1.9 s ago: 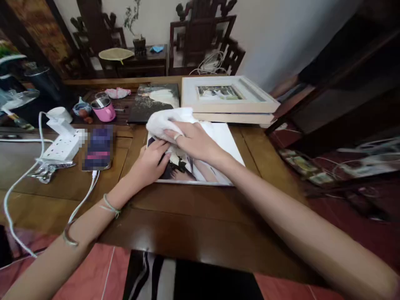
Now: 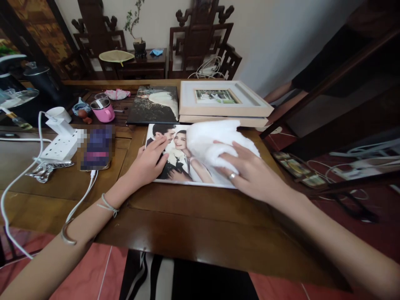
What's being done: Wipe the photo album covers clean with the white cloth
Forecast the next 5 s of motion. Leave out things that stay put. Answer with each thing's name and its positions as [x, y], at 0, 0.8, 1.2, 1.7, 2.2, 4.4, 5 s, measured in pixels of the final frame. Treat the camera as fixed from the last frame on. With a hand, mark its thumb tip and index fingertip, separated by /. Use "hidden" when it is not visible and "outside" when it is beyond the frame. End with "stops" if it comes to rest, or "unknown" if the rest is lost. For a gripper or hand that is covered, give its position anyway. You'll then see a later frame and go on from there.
white fluffy cloth: [219, 144] [222, 165] [210, 133] [224, 174] [209, 135] [207, 171] [203, 140]
left hand: [167, 155]/[172, 141] [169, 155]/[175, 140] [168, 155]/[173, 141] [168, 155]/[173, 141] [169, 155]/[174, 142] [167, 157]/[176, 142] [170, 146]/[173, 132]
right hand: [219, 166]/[212, 165] [227, 194]/[216, 195] [206, 149]/[201, 150] [227, 207]/[218, 208] [198, 150]/[191, 148] [205, 200]/[189, 194] [190, 162]/[181, 156]

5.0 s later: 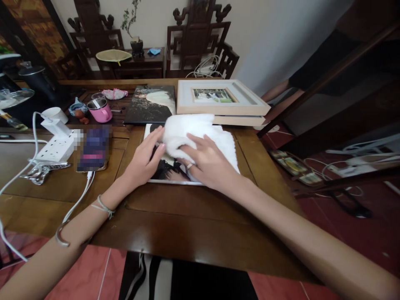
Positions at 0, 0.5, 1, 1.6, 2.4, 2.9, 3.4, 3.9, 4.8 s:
white fluffy cloth: [197, 138] [204, 165] [173, 128] [220, 149] [211, 135] [217, 163] [215, 152] [212, 161] [208, 164]
left hand: [163, 146]/[167, 131] [164, 148]/[170, 140] [167, 156]/[172, 148] [163, 157]/[169, 145] stops
right hand: [184, 161]/[175, 155] [207, 188]/[193, 190] [172, 134]/[164, 137] [218, 165]/[216, 171] [207, 151]/[207, 155] [221, 189]/[220, 197] [210, 177]/[204, 178] [210, 187]/[204, 189] [207, 188]/[200, 189]

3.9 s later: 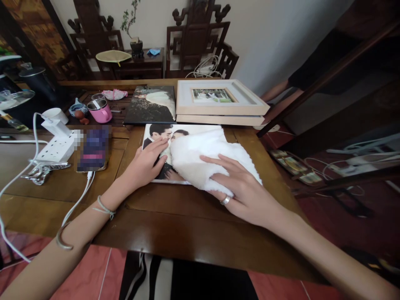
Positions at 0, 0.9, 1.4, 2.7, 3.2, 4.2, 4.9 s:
white fluffy cloth: [211, 162] [207, 164] [207, 154] [210, 161] [216, 157] [201, 169] [186, 154]
left hand: [165, 157]/[171, 145] [164, 157]/[172, 145] [165, 157]/[171, 145] [164, 157]/[170, 145] [165, 157]/[171, 145] [162, 148]/[168, 140] [153, 135]/[159, 124]
right hand: [210, 187]/[203, 189] [207, 189]/[199, 190] [199, 177]/[192, 175] [210, 187]/[202, 188] [210, 183]/[200, 181] [202, 200]/[190, 198] [178, 184]/[163, 178]

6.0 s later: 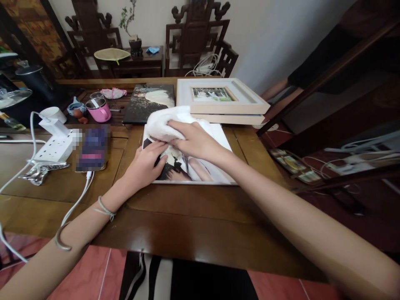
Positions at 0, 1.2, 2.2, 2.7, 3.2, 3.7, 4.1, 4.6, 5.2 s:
white fluffy cloth: [175, 125] [213, 132] [221, 152] [212, 150] [218, 170] [210, 135] [222, 170] [208, 133] [221, 187]
right hand: [175, 141]/[161, 133] [221, 156]/[202, 150] [220, 179]/[206, 175] [215, 173]/[208, 173] [215, 201]/[208, 203] [206, 155]/[202, 152] [223, 201]/[217, 204] [206, 151]/[205, 152] [223, 222]/[217, 228]

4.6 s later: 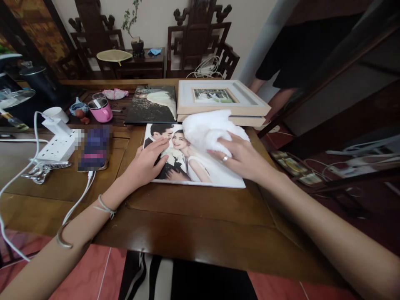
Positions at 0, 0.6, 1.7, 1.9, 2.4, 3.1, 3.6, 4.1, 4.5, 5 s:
white fluffy cloth: [212, 133] [226, 186] [213, 138] [211, 148] [217, 135] [214, 152] [219, 165] [216, 153] [216, 161] [218, 164]
right hand: [210, 151]/[209, 152] [228, 221]/[222, 226] [199, 158]/[196, 151] [204, 172]/[195, 168] [213, 156]/[206, 152] [217, 176]/[208, 176] [218, 196]/[209, 200] [213, 181]/[201, 178] [218, 190]/[204, 188] [215, 192]/[201, 190]

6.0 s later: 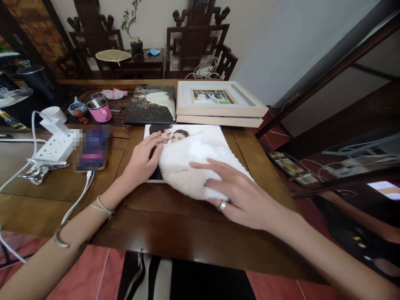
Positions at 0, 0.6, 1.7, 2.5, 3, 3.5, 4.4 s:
white fluffy cloth: [201, 167] [178, 127] [211, 147] [223, 175] [209, 161] [207, 159] [203, 163]
left hand: [162, 145]/[168, 140] [168, 154]/[174, 150] [164, 155]/[169, 146] [165, 156]/[171, 146] stops
right hand: [206, 192]/[195, 193] [166, 133]/[161, 136] [216, 169]/[212, 170] [234, 207]/[231, 214] [203, 186]/[195, 185] [204, 185]/[196, 185] [202, 190]/[189, 184]

